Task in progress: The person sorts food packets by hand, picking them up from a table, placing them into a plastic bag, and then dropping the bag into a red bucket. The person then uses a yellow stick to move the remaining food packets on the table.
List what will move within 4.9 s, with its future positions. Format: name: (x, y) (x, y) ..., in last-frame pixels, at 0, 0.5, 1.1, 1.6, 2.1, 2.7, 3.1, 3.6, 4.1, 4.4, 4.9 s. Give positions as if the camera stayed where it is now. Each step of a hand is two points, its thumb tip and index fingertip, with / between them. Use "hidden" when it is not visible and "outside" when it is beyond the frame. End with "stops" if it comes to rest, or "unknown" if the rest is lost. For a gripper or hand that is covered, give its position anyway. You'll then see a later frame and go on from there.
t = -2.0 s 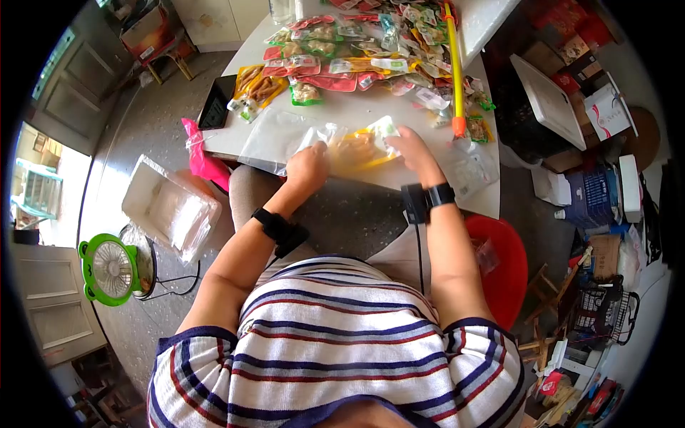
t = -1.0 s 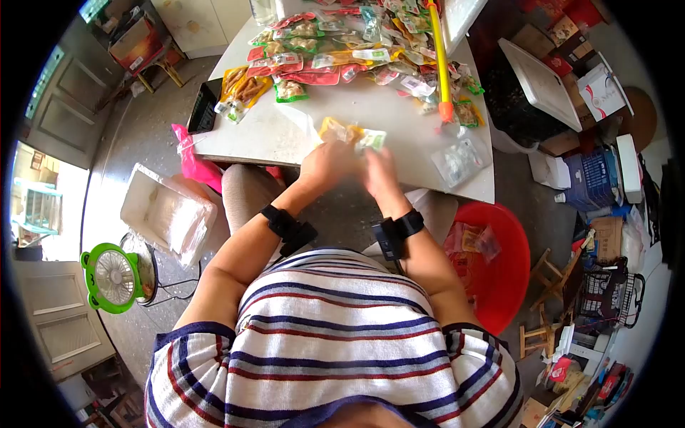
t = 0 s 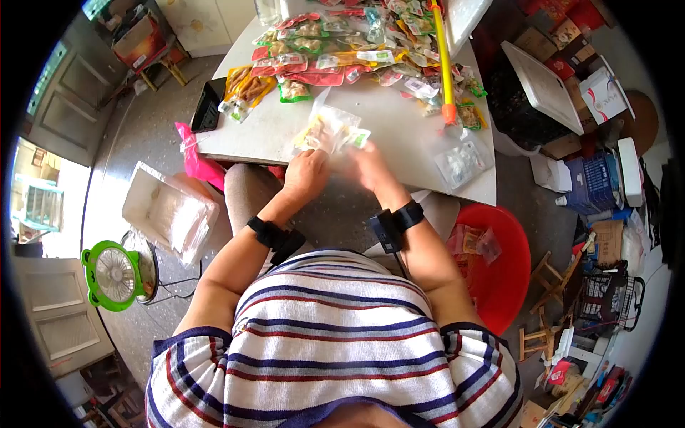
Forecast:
yellow snack packet with white label: (332, 136) (343, 133) (338, 129) (329, 130) (319, 130) stops
yellow snack packet with white label: (471, 116) (471, 116) (471, 116) (471, 116) (471, 116) (471, 116) (471, 116) (468, 108) (487, 108) (483, 114) (364, 184)
green snack packet with red and white label: hidden hidden hidden hidden hidden (471, 114) (425, 124) (421, 129) stops
left hand: (325, 164)/(324, 162) (323, 154)/(316, 141) (343, 166)/(336, 151) (346, 163)/(345, 161) (344, 166)/(344, 160) (341, 168)/(341, 153) (343, 168)/(343, 154) (341, 170)/(342, 153) (341, 169)/(341, 155) (343, 171)/(341, 153) (347, 175)/(351, 166)
right hand: (350, 146)/(346, 140) (356, 144)/(353, 139) (365, 144)/(362, 139) (355, 138)/(348, 136) (352, 137)/(349, 137) (487, 116)/(489, 116) (450, 113)/(452, 110) (468, 117)/(486, 114) (495, 114)/(496, 113) (501, 125)/(499, 120) (379, 201)/(377, 196)

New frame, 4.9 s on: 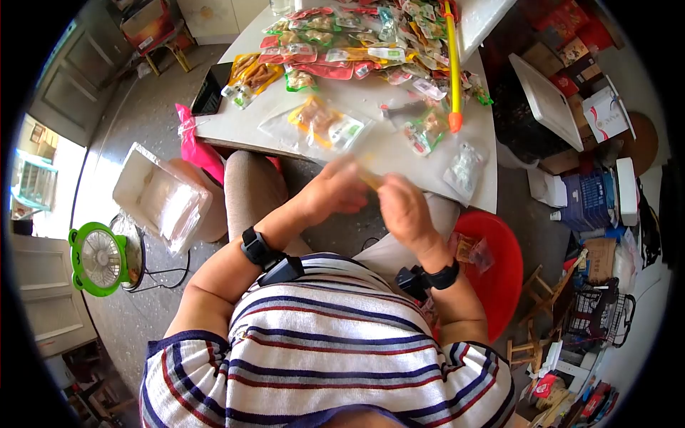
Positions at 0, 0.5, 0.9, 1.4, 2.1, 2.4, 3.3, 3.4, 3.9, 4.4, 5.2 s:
yellow snack packet with white label: (369, 179) (381, 188) (378, 186) (400, 167) (365, 139) (330, 138) (310, 134) stops
long yellow snack packet: (254, 82) (254, 82) (254, 82) (254, 82) (254, 82) (254, 82) (258, 81) (257, 82) (270, 98) (374, 150) (369, 172)
left hand: (353, 167)/(356, 159) (364, 189)/(375, 163) (353, 175)/(352, 149) (343, 160)/(337, 153) (349, 151)/(346, 151) (342, 163)/(338, 163) (236, 90)/(233, 87) (239, 88)/(239, 85) (248, 81)/(250, 75) (320, 114)/(329, 110) (333, 154)/(329, 154)
right hand: (384, 197)/(383, 191) (391, 187)/(393, 176) (406, 193)/(392, 181) (418, 178)/(418, 165) (379, 148)/(375, 136) (358, 148)/(357, 147) (369, 149)/(368, 144) (370, 149)/(368, 144) (374, 145)/(384, 131) (408, 176)/(407, 168) (404, 183)/(397, 177)

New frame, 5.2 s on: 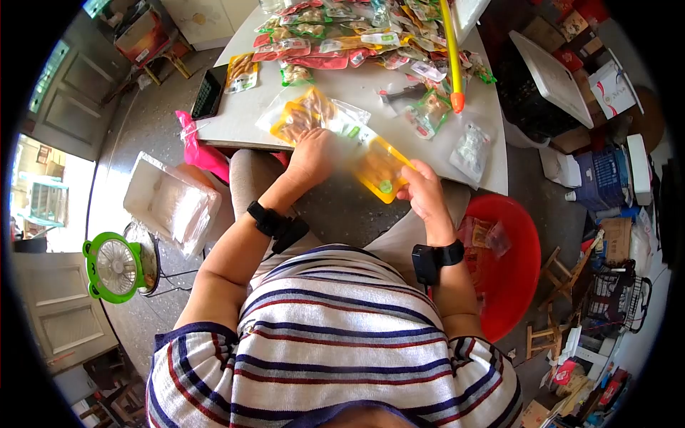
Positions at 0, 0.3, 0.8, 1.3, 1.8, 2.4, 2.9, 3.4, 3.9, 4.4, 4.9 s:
clear zip bag for yellow packets: (312, 121) (312, 121) (313, 121) (313, 121) (313, 121) (324, 118) (346, 192) (501, 226) (468, 273) (516, 282) (499, 263)
long yellow snack packet: (371, 159) (363, 154) (339, 133) (321, 121) (316, 118) (322, 119) (384, 207) (514, 232) hidden hidden hidden
left hand: (332, 145)/(329, 145) (334, 146)/(328, 146) (341, 150)/(340, 144) (343, 155)/(344, 146) (339, 166)/(346, 147) (305, 135)/(316, 119) (346, 174)/(362, 170) (319, 200)/(322, 198) (320, 212)/(321, 209) (315, 212)/(316, 208) (312, 193)/(314, 190)
right hand: (407, 168)/(399, 163) (401, 156)/(394, 152) (376, 136)/(368, 134) (353, 126)/(348, 123) (359, 135)/(356, 132) (373, 118)/(373, 113) (390, 193)/(392, 182) (526, 245)/(524, 242) (485, 273)/(483, 275) (532, 279)/(531, 277) (474, 244)/(477, 239)

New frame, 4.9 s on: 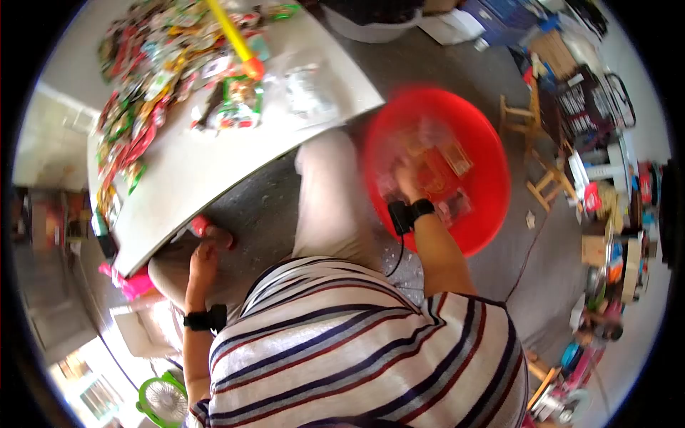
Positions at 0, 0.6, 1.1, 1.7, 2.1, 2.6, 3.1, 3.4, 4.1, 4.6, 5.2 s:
green snack packet with red and white label: (241, 102) (241, 102) (241, 102) (241, 102) (241, 102) (241, 102) (241, 102) (241, 102) (232, 104) (200, 160) (187, 181)
clear zip bag for green packets: hidden hidden (165, 322) (164, 328) (113, 331) (131, 233) (142, 224) (140, 222) (143, 215) (154, 200) (157, 201)
left hand: (214, 250)/(214, 245) (142, 298)/(141, 297) (174, 329)/(167, 329) (162, 340)/(164, 341) (119, 344)/(119, 343) (164, 226)/(167, 229) (162, 221)/(166, 222) (164, 220)/(167, 221) (169, 211)/(170, 212) (180, 206)/(177, 205) (183, 200)/(180, 202)
right hand: (400, 165)/(399, 158) (332, 160)/(333, 151) (313, 172)/(314, 162) (295, 180)/(294, 171) (203, 212)/(201, 206) (154, 222)/(159, 220) (164, 209)/(168, 212) (162, 206)/(166, 214) (214, 140)/(219, 131) (205, 189)/(198, 178) (198, 165)/(195, 166)

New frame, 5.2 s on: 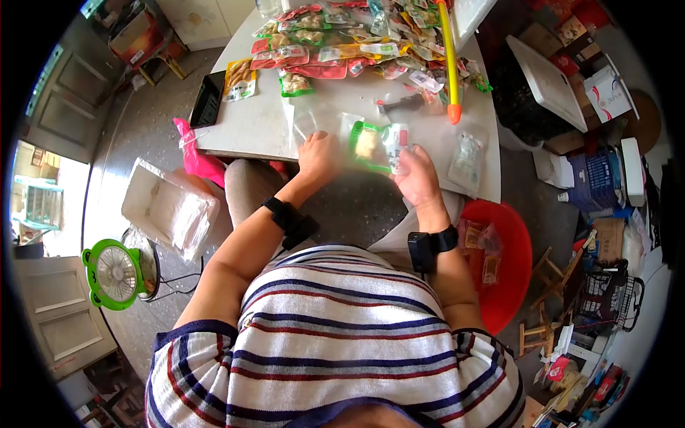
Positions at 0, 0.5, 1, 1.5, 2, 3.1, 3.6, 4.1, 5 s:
green snack packet with red and white label: (378, 147) (363, 140) (340, 135) (330, 135) (329, 121) (324, 120) stops
green packet with pale snack: (295, 82) (295, 82) (295, 82) (295, 82) (295, 82) (268, 75) (380, 171) (395, 150) (347, 132)
left hand: (338, 149)/(332, 147) (340, 149)/(336, 146) (339, 153)/(337, 149) (346, 156)/(344, 150) (334, 140)/(328, 130) (258, 68)/(259, 63) (355, 209)/(364, 203) (347, 154)/(341, 144) (346, 152)/(341, 151)
right hand: (405, 149)/(401, 147) (393, 140)/(386, 133) (363, 151)/(363, 152) (345, 143)/(338, 142) (348, 140)/(344, 133) (365, 140)/(365, 133) (411, 146)/(386, 149) (413, 160)/(409, 149) (367, 141)/(361, 137)

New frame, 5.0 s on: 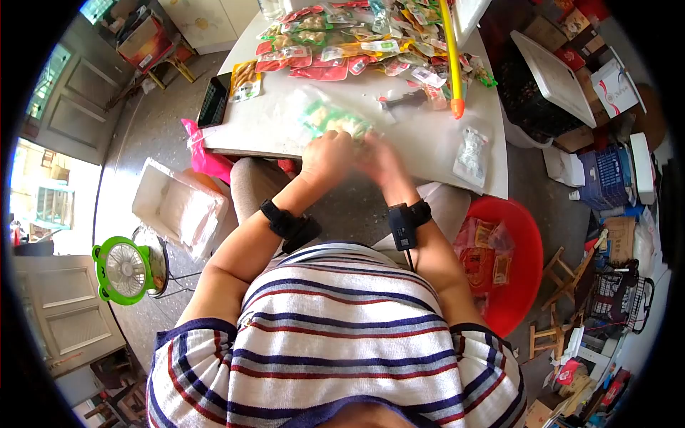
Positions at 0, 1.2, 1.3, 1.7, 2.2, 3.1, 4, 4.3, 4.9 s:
green snack packet with red and white label: (324, 118) (319, 111) (320, 112) (314, 114) (308, 112) (306, 113) (458, 224) (497, 261) hidden
clear zip bag for green packets: (330, 121) (322, 118) (321, 118) (318, 121) (317, 123) (324, 124) (416, 220) (511, 262) (467, 299)
green packet with pale snack: (349, 128) (323, 120) (320, 118) (310, 124) (304, 122) (302, 120) (462, 235) (499, 268) hidden
left hand: (347, 147)/(342, 146) (339, 161)/(341, 156) (343, 160)/(345, 157) (335, 167)/(337, 164) (333, 145)/(328, 123) (324, 163)/(332, 147) (386, 210)/(400, 204) (355, 192)/(360, 189) (319, 206)/(321, 205)
right hand: (368, 136)/(362, 133) (338, 132)/(335, 131) (338, 133)/(332, 130) (327, 138)/(332, 128) (346, 117)/(337, 119) (376, 141)/(377, 121) (443, 239)/(445, 231) (517, 259)/(518, 258) (481, 305)/(483, 298)

